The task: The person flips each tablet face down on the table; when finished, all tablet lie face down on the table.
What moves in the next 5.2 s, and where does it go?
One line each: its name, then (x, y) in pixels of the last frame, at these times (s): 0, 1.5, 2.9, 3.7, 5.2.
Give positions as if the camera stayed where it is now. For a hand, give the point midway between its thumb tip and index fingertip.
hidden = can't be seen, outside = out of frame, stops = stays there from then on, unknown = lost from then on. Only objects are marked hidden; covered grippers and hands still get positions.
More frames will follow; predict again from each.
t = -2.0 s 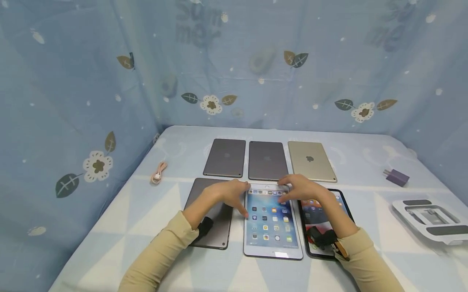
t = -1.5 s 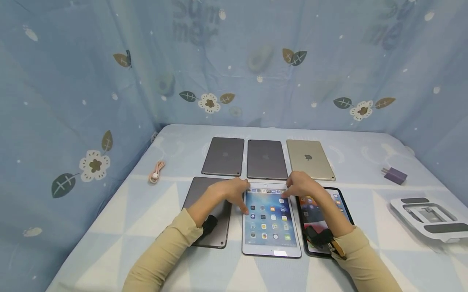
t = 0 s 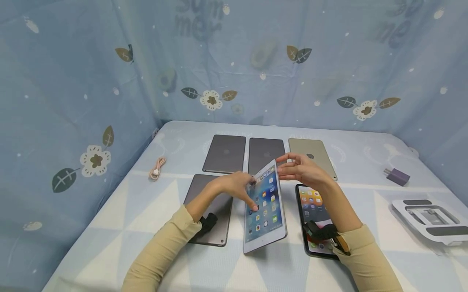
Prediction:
gold tablet with white bezel: (263, 207) (268, 209) (265, 210) (261, 208) (245, 212)
left hand: (255, 197) (267, 198) (265, 179) (258, 171) (234, 175)
right hand: (275, 167) (276, 167) (267, 167) (260, 175) (250, 190)

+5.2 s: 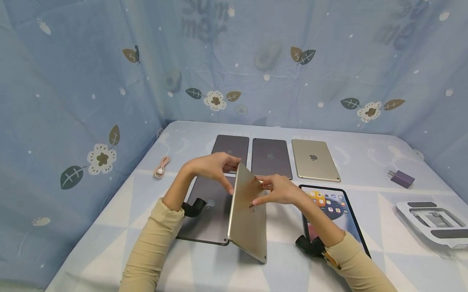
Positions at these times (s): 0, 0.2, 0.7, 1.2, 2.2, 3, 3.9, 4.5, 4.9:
gold tablet with white bezel: (248, 212) (249, 213) (259, 214) (272, 218) stops
left hand: (237, 175) (236, 178) (244, 186) (251, 196) (249, 202) (275, 201) (306, 215) stops
right hand: (253, 190) (253, 191) (261, 192) (271, 198) (274, 198) (320, 187) (338, 200) (340, 196) (344, 192)

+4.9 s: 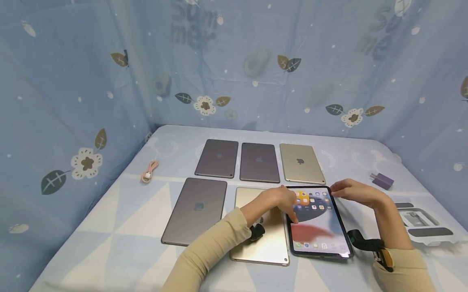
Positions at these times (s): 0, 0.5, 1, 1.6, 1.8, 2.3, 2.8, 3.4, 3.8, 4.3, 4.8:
gray tablet with black bezel: (317, 220) (318, 217) (324, 215) (334, 214) (336, 215) (332, 214) (326, 213) (318, 212) (311, 212) (304, 214) (303, 214)
left hand: (293, 214) (292, 214) (298, 215) (310, 218) (313, 219) (319, 214) (325, 199) (315, 178) (306, 178) (294, 181) (291, 186)
right hand: (329, 193) (329, 188) (332, 181) (339, 175) (338, 174) (332, 172) (326, 174) (316, 179) (307, 188) (301, 194) (297, 199)

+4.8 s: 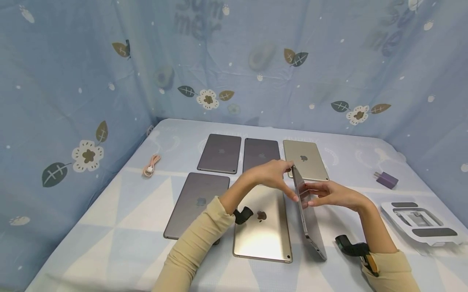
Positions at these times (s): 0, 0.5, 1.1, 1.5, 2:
gray tablet with black bezel: (308, 213) (310, 214) (317, 216) (319, 217) hidden
left hand: (296, 184) (292, 185) (294, 195) (295, 193) unknown
right hand: (301, 197) (308, 196) (314, 198) (316, 199) unknown

